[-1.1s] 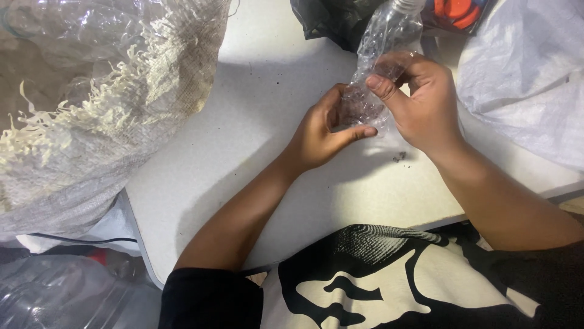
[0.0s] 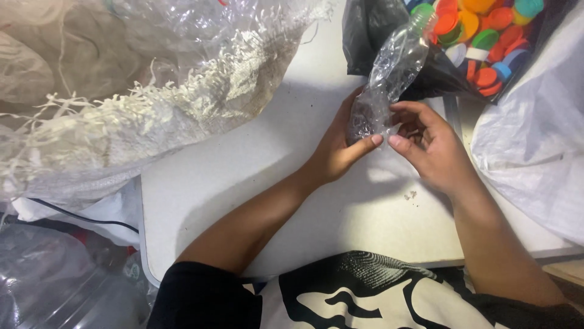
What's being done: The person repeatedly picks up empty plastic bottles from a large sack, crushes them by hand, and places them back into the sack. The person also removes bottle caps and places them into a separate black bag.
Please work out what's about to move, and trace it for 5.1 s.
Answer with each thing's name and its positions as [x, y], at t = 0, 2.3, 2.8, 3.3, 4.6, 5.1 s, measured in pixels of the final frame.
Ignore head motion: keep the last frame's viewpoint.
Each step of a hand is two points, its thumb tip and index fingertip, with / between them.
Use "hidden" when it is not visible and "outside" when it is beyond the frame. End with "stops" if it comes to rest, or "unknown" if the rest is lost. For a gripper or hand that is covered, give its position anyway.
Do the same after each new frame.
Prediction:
frayed woven sack of clear bottles: [128, 87] [60, 118] [67, 116] [55, 124] [237, 34] [237, 34]
left hand: [379, 137]/[365, 91] outside outside outside [405, 163]/[418, 156] [407, 167]/[411, 162]

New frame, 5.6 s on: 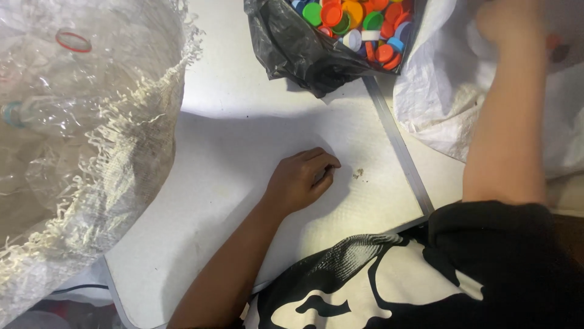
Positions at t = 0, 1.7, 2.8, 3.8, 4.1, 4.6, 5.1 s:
clear plastic bottle with orange neck ring: hidden [306, 121] [341, 112] [346, 112] [345, 104] [342, 124] [330, 145]
left hand: [332, 174]/[335, 167] [271, 129]/[284, 121] [327, 151]/[320, 138] [306, 151]/[326, 137] [336, 160]/[316, 147] [307, 142]/[304, 151] [308, 150]/[302, 130]

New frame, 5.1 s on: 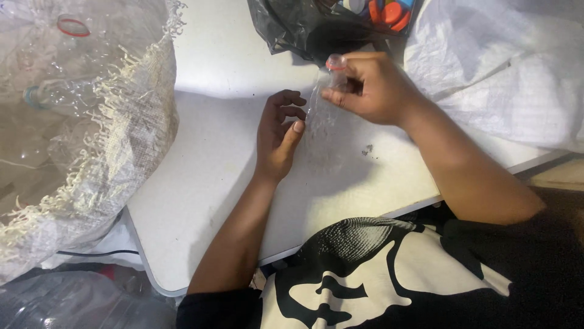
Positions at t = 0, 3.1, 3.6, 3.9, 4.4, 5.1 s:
small clear bottle with orange neck ring: hidden hidden outside [320, 107] [313, 105] [322, 105]
orange bottle cap: hidden hidden [570, 10] [360, 96] [353, 89] [363, 86]
left hand: [304, 121]/[298, 102] [306, 121]/[304, 119] [301, 118]/[301, 112] [303, 121]/[285, 89] [303, 121]/[290, 102] [307, 131]/[294, 118]
right hand: [325, 91]/[337, 81] outside [554, 26]/outside [350, 111]/[334, 85] [333, 114]/[330, 94] [337, 101]/[337, 93]

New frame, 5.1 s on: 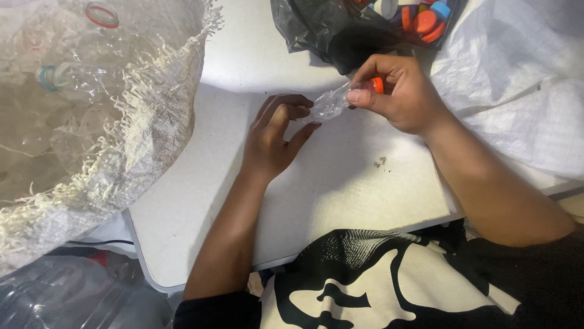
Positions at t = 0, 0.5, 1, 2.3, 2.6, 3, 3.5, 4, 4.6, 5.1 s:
small clear bottle with orange neck ring: [334, 101] [311, 105] [300, 111] [305, 129] [314, 131] [312, 135] [312, 130] [303, 131] [274, 109] [308, 98]
orange bottle cap: [378, 86] [359, 94] [338, 103] [337, 118] [336, 119] [333, 122] [336, 115] [339, 107] hidden hidden
left hand: [316, 127]/[304, 111] [288, 127]/[280, 133] [279, 128]/[274, 115] [310, 141]/[301, 114] [307, 134]/[303, 123] [305, 135]/[302, 129] [308, 131]/[305, 126] [289, 122]/[295, 139] [261, 109]/[276, 105] [302, 116]/[296, 104]
right hand: [350, 99]/[351, 91] [341, 89]/[338, 92] [328, 136]/[320, 89] [320, 131]/[329, 131] [328, 117]/[342, 130] [331, 113]/[353, 126] [332, 114]/[351, 124] [338, 117]/[339, 100] [314, 112]/[315, 90] [313, 91]/[313, 95]

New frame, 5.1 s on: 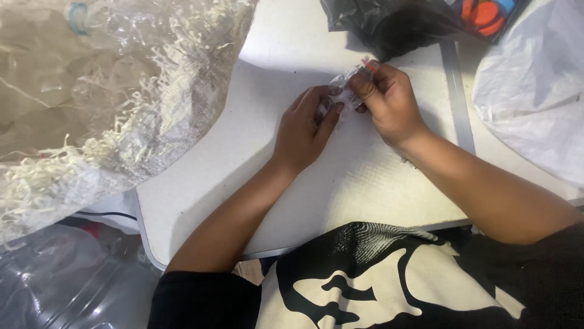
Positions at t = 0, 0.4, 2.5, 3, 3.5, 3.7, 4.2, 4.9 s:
stained clear plastic bottle: hidden hidden hidden hidden [538, 59] [528, 59] [394, 91] [358, 105]
black bottle cap: hidden hidden hidden hidden hidden hidden [441, 119] [404, 97]
left hand: [338, 107]/[333, 93] [347, 109]/[338, 86] [355, 129]/[355, 125] [357, 129]/[358, 126] [356, 129]/[357, 126] [355, 129]/[355, 125] [356, 132]/[346, 84] [330, 118]/[322, 77]
right hand: [353, 83]/[349, 87] [365, 67]/[360, 84] outside unknown

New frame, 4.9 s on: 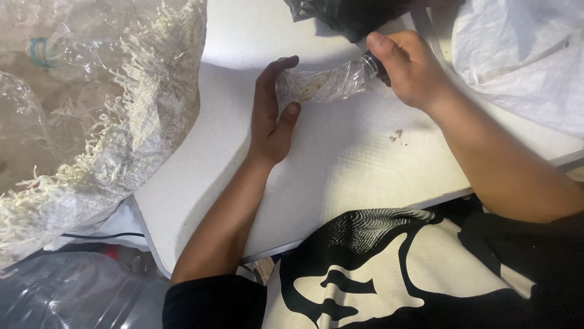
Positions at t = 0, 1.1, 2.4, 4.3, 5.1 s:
stained clear plastic bottle: [327, 83] [310, 49] [330, 60] hidden hidden
left hand: [297, 101]/[283, 60] [282, 82]/[267, 56] [287, 72]/[304, 80] [332, 114]/[329, 107] [334, 124]/[328, 124]
right hand: [379, 40]/[388, 76] outside [373, 30]/[347, 30] outside outside

